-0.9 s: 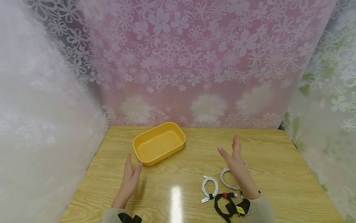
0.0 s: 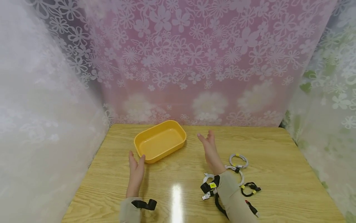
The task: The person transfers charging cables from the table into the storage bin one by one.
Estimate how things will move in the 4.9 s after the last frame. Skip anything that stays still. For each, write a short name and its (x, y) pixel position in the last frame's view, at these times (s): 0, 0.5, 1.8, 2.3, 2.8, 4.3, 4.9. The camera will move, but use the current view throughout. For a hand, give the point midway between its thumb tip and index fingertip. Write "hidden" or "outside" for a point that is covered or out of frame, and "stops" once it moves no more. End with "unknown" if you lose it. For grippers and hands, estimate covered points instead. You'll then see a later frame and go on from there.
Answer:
yellow plastic storage bin: (160, 142) (160, 142) (165, 141) (170, 141) (176, 142) (187, 147) (188, 147)
left hand: (141, 153) (145, 153) (152, 153) (157, 152) (160, 151) (170, 151) (167, 150)
right hand: (208, 131) (197, 131) (192, 135) (197, 137) (202, 141) (214, 152) (218, 150)

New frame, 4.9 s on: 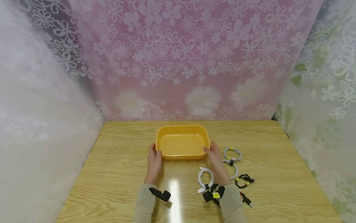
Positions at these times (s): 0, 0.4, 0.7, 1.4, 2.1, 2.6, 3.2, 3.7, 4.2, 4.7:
larger white cable coil with black strap: (227, 170) (227, 170) (227, 170) (227, 170) (227, 170) (227, 169) (226, 169) (226, 169) (226, 170) (223, 163)
left hand: (162, 146) (159, 145) (156, 142) (156, 140) (161, 140) stops
right hand: (213, 144) (218, 142) (225, 143) (239, 152) (236, 164) (238, 165) (239, 166) (239, 166) (238, 165) (235, 159)

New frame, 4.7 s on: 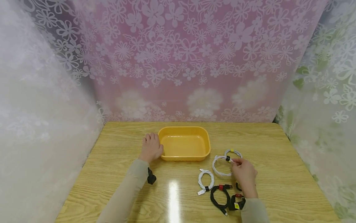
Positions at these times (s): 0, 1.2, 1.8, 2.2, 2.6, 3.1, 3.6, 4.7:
larger white cable coil with black strap: (224, 165) (208, 151) (195, 145) (190, 143) (185, 142) (176, 142) (172, 141) (170, 142)
right hand: (235, 161) (220, 145) (206, 140) (201, 139) (196, 138) (187, 138) (183, 138) (182, 138)

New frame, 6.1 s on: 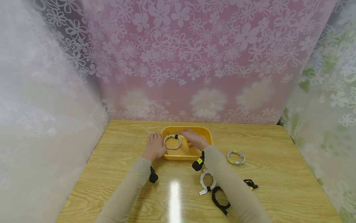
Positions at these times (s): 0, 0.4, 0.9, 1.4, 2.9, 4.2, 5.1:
right hand: (184, 131) (186, 128) (192, 131) (206, 144) (219, 156) (214, 171) (215, 172)

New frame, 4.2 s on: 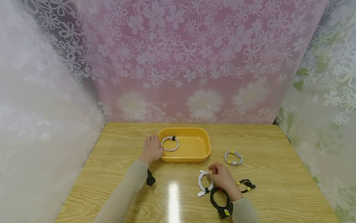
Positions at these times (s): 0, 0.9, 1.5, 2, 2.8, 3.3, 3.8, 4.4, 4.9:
smaller white cable coil with black strap: (206, 181) (206, 181) (206, 181) (206, 179) (203, 177) (202, 174) (199, 169) (197, 159) (194, 149)
right hand: (212, 172) (213, 173) (213, 172) (212, 172) (211, 170) (209, 166) (208, 161) (205, 152) (202, 143)

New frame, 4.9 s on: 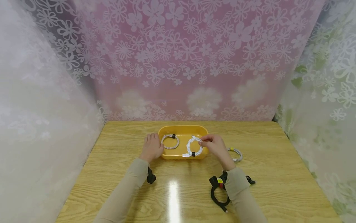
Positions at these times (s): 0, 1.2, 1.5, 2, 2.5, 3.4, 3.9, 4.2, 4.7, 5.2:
smaller white cable coil with black strap: (194, 147) (188, 139) (186, 143) (185, 144) stops
right hand: (203, 141) (195, 135) (194, 138) (193, 138) (193, 137) (191, 136) (190, 134) (190, 133) (194, 132) (207, 133)

